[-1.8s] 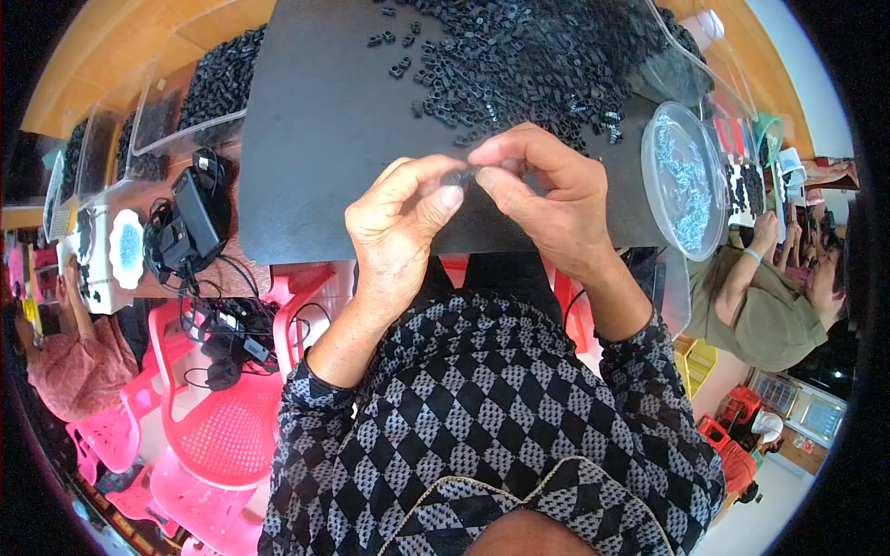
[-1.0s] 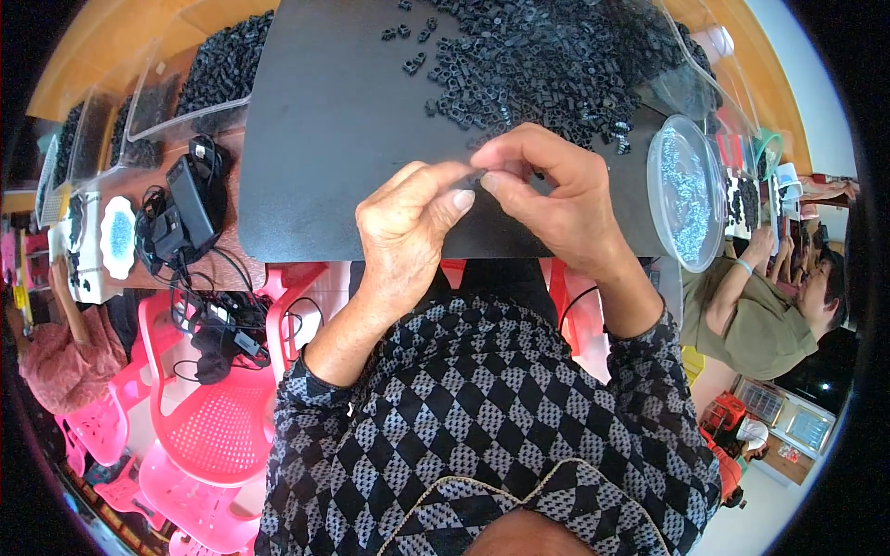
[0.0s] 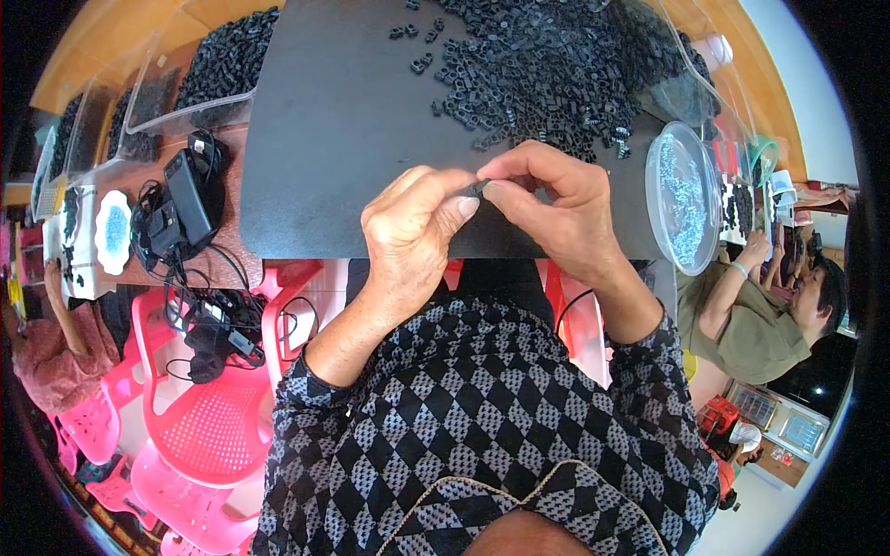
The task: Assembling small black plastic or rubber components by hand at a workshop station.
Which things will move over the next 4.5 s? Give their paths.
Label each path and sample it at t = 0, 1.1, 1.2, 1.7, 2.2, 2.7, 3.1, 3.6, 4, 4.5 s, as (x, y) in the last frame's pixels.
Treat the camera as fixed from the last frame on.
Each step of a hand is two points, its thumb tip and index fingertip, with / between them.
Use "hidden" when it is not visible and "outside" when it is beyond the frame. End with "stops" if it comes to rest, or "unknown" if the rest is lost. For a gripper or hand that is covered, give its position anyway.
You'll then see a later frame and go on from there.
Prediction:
small black plastic component: (473, 189) (471, 192) (472, 191) (479, 186) (485, 188) (491, 194) (566, 174) (557, 179) (567, 190) (683, 153)
left hand: (473, 203)/(469, 184) (476, 207)/(467, 188) (473, 208)/(466, 188) (483, 192)/(477, 180) (478, 189)/(484, 180) (484, 187)/(487, 184) (413, 134)/(418, 113) (364, 71)/(372, 49) (411, 40)/(409, 25) (400, 66)/(413, 41)
right hand: (492, 193)/(485, 177) (487, 191)/(483, 174) (488, 189)/(486, 170) (494, 207)/(489, 158) (486, 202)/(486, 160) (486, 202)/(493, 165) (557, 184)/(574, 157) (547, 193)/(567, 159) (556, 204)/(575, 166) (672, 166)/(687, 139)

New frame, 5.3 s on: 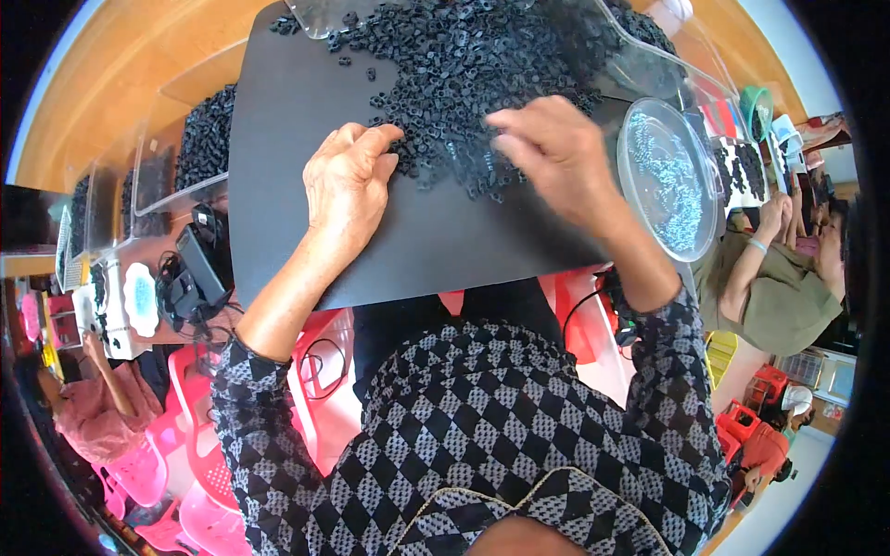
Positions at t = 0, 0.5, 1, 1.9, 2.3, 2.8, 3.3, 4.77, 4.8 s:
tiny metal spring: hidden hidden hidden (480, 195) (479, 191) (499, 177) (489, 184) hidden hidden
left hand: (383, 156)/(395, 131) (397, 188)/(407, 167) (483, 211)/(501, 187) (456, 208)/(454, 197) (431, 201)/(437, 185) (382, 93)/(387, 79) (436, 38)/(456, 28) (455, 210)/(452, 190) (455, 212)/(451, 191)
right hand: (502, 141)/(498, 125) (463, 153)/(469, 144) (548, 156)/(548, 144) (491, 193)/(494, 179) (490, 192)/(492, 181) (510, 178)/(514, 170) (498, 184)/(503, 172) (474, 196)/(470, 183) (473, 197)/(469, 184)

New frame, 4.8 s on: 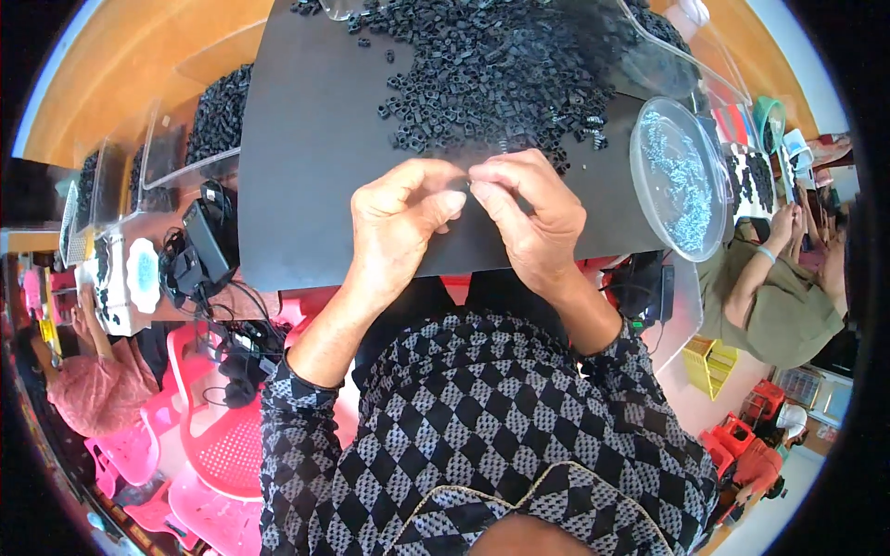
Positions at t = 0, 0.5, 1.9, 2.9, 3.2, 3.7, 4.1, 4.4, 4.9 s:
small black plastic component: (458, 183) (435, 199) (465, 210) (461, 211) (462, 214) (465, 218) (467, 217) (466, 220) (469, 225)
left hand: (463, 196)/(460, 175) (439, 206)/(437, 188) (468, 219)/(465, 200) (465, 217)/(463, 203) (467, 224)/(463, 209) (466, 229)/(461, 213) stops
right hand: (483, 182)/(479, 169) (464, 232)/(459, 197) (485, 200)/(482, 196) (477, 200)/(483, 199) (479, 210)/(487, 208) (478, 215)/(483, 204) (484, 215)/(486, 206) (482, 215)/(484, 209) (487, 229)/(489, 218)

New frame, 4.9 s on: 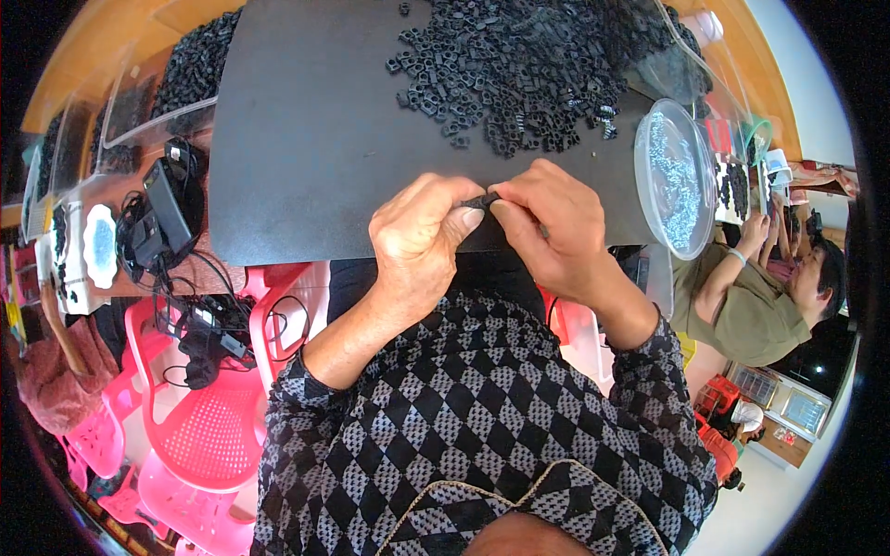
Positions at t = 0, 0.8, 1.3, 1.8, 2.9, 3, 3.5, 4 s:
small black plastic component: (478, 202) (477, 204) (475, 195) (473, 185) (623, 103) (694, 74) (723, 43) hidden
left hand: (474, 209)/(473, 193) (477, 214)/(472, 198) (471, 209)/(465, 191) (472, 194)/(466, 182) (401, 131)/(405, 104) (380, 114)/(394, 87) (389, 115)/(390, 99) (376, 128)/(386, 100)
right hand: (497, 208)/(505, 197) (497, 206)/(501, 200) (493, 209)/(496, 185) (480, 206)/(488, 165) (611, 117)/(639, 93) (676, 82)/(702, 66) (728, 57)/(741, 38) (612, 126)/(609, 111)

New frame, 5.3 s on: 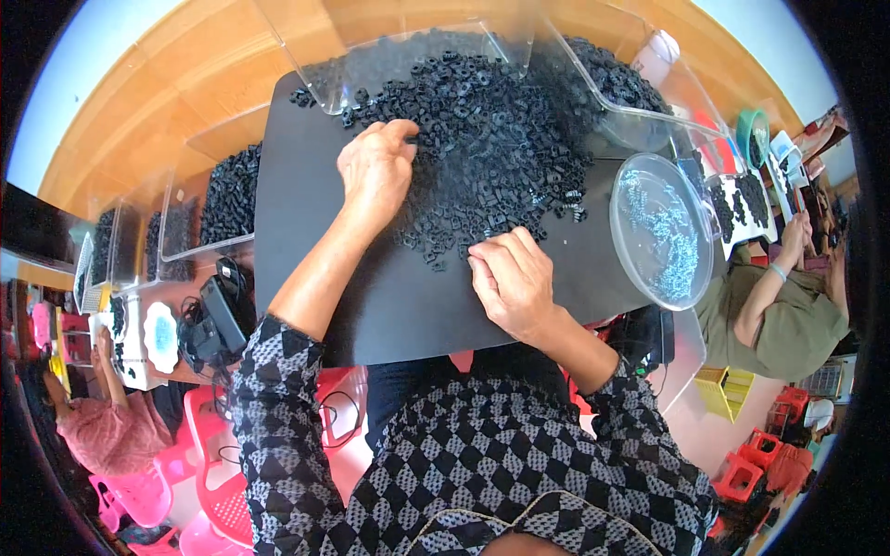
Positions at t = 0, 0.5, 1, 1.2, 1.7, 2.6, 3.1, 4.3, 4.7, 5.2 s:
small black plastic component: hidden hidden (457, 160) (439, 180) (432, 257) (449, 281) (451, 280) (449, 279) stops
left hand: (409, 148)/(410, 133) (462, 147)/(460, 135) (451, 170)/(449, 161) (440, 188)/(443, 168) (436, 264)/(435, 246) (451, 290)/(449, 275) (452, 289)/(452, 273) (451, 289)/(448, 271) stops
right hand: (477, 256)/(478, 250) (469, 257)/(472, 250) (463, 266)/(464, 257) (474, 250)/(475, 245) (501, 238)/(504, 232) (566, 214)/(570, 212) (574, 210)/(582, 212) (556, 221)/(550, 211) (553, 218)/(553, 216) (538, 222)/(541, 214)

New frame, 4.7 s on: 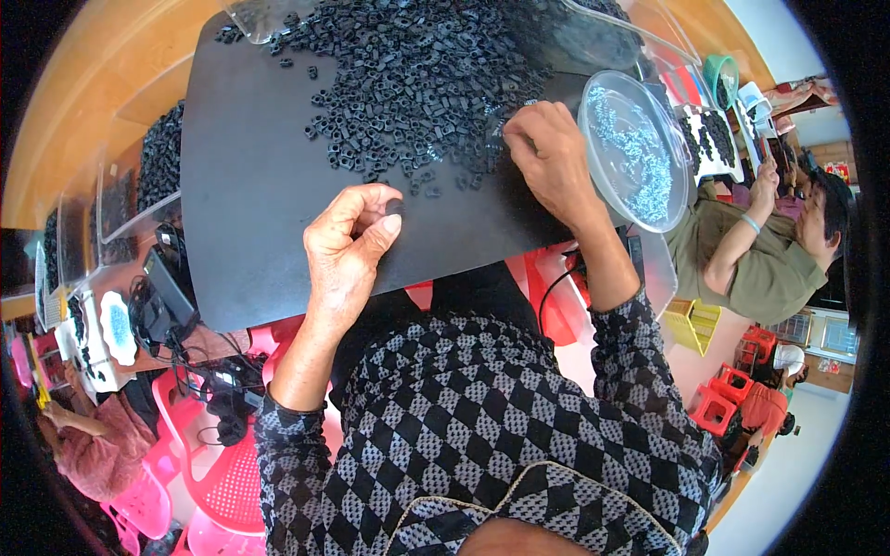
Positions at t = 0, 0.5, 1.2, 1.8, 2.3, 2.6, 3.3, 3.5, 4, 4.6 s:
small black plastic component: (394, 207) (391, 200) (390, 203) (395, 205) (398, 205) (398, 204) (399, 205) (399, 205) (378, 190) (374, 196)
tiny metal spring: hidden hidden hidden hidden hidden hidden hidden (431, 150) (408, 200) (404, 200)
left hand: (396, 219)/(392, 199) (397, 212)/(392, 190) (398, 214)/(391, 193) (401, 215)/(395, 193) (401, 215)/(396, 195) (403, 215)/(398, 193) (406, 215)/(398, 192) (405, 214)/(397, 193) (377, 196)/(373, 168) (363, 188)/(369, 172)
right hand: (512, 133)/(512, 130) (495, 137)/(498, 128) (494, 124)/(495, 111) (468, 133)/(465, 124) (450, 164)/(454, 158) (447, 168)/(436, 156) (437, 157)/(440, 152) (444, 157)/(451, 151) (421, 204)/(423, 195) (419, 204)/(420, 202)

